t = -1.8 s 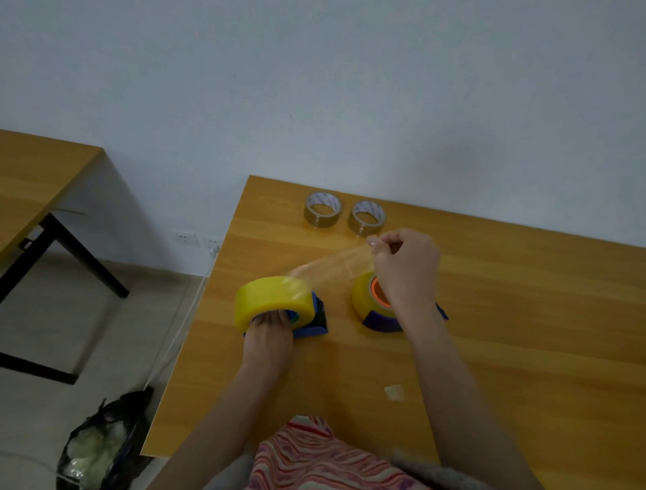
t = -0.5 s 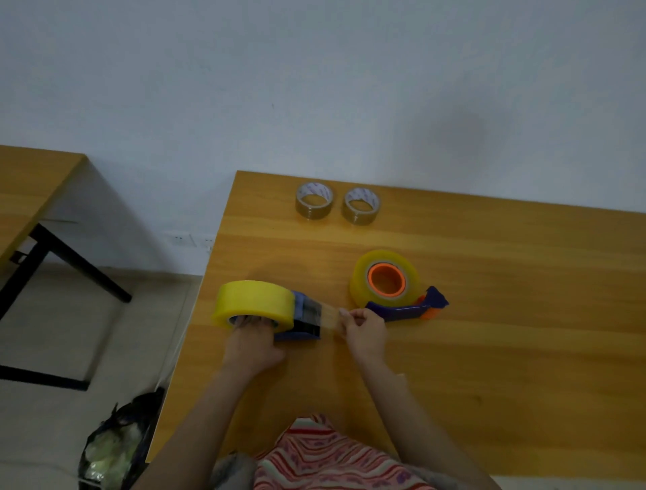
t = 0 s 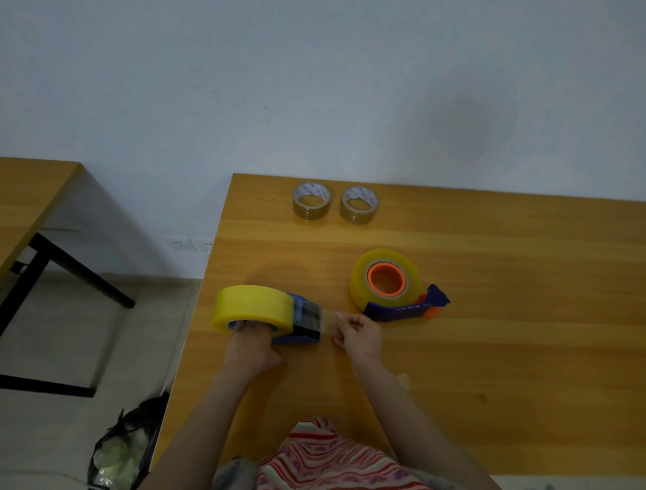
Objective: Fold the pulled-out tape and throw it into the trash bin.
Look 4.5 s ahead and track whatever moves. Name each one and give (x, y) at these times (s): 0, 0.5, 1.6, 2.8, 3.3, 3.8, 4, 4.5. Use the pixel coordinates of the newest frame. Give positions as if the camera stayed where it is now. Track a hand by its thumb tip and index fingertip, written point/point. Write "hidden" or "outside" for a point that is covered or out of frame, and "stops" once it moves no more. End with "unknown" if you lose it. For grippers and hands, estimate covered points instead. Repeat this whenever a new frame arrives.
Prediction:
blue tape dispenser with yellowish roll: (262, 313) (259, 313) (250, 310) (262, 289) (270, 281) (278, 288) (278, 288) (277, 293)
pulled strip of clear tape: (330, 323) (323, 326) (305, 337) (352, 330) (356, 324) (349, 318) (348, 315) (415, 346)
left hand: (283, 346)/(272, 325) (299, 349)/(273, 325) (265, 330)/(253, 324) (285, 320)/(264, 320) (285, 315)/(273, 296) (282, 319)/(280, 298) (287, 313)/(286, 288) (373, 361)/(380, 345)
right hand: (338, 314)/(340, 321) (327, 313)/(328, 319) (307, 340)/(309, 342) (354, 325)/(354, 328) (359, 320)/(356, 322) (351, 312)/(349, 315) (349, 308)/(349, 313) (414, 329)/(416, 335)

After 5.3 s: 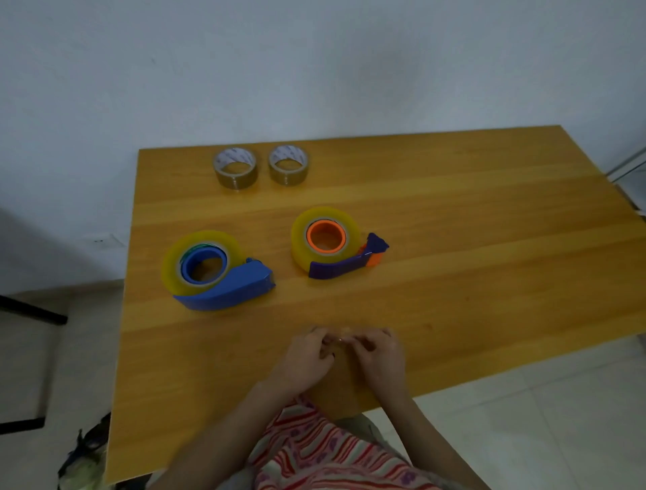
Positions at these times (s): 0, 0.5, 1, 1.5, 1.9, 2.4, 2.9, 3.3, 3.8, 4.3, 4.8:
pulled strip of clear tape: (343, 335) (334, 299) (330, 298) (324, 296) (262, 319) outside outside outside hidden hidden hidden
left hand: (330, 345)/(336, 332) (328, 295)/(334, 296) (323, 293)/(329, 289) (319, 293)/(324, 289) (275, 349)/(267, 316) outside outside outside outside outside outside
right hand: (343, 336)/(344, 339) (335, 286)/(334, 294) (337, 294)/(334, 292) (323, 294)/(334, 289) (271, 319)/(270, 315) outside/(73, 481) outside outside (106, 470)/(103, 471) (89, 480)/(89, 484) outside

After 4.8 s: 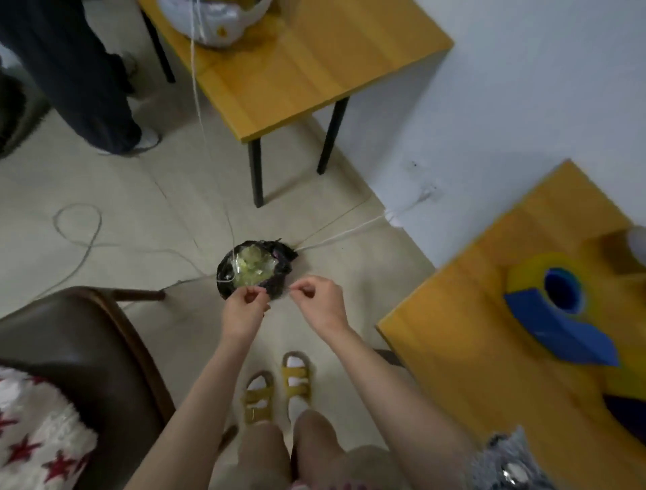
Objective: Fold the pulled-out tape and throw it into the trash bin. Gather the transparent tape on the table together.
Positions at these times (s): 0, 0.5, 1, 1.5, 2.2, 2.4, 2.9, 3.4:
blue tape dispenser with yellowish roll: (555, 308) (555, 308) (554, 299) (524, 301) (504, 330) (498, 336) stops
purple and orange tape dispenser with yellowish roll: (626, 394) (626, 394) (640, 394) (614, 402) (613, 439) (614, 447) stops
small brown tape roll: (626, 250) (626, 250) (626, 250) (626, 250) (626, 250) (626, 250) (628, 251) (640, 243)
left hand: (265, 292)/(267, 293) (482, 314)/(486, 313) (582, 356)/(604, 311) (551, 347)/(564, 316) (535, 398)/(540, 370) (610, 329)/(602, 327) outside outside/(635, 246)
right hand: (295, 290)/(290, 288) (531, 343)/(522, 332) outside (629, 428)/(645, 407) (639, 448)/outside outside outside outside

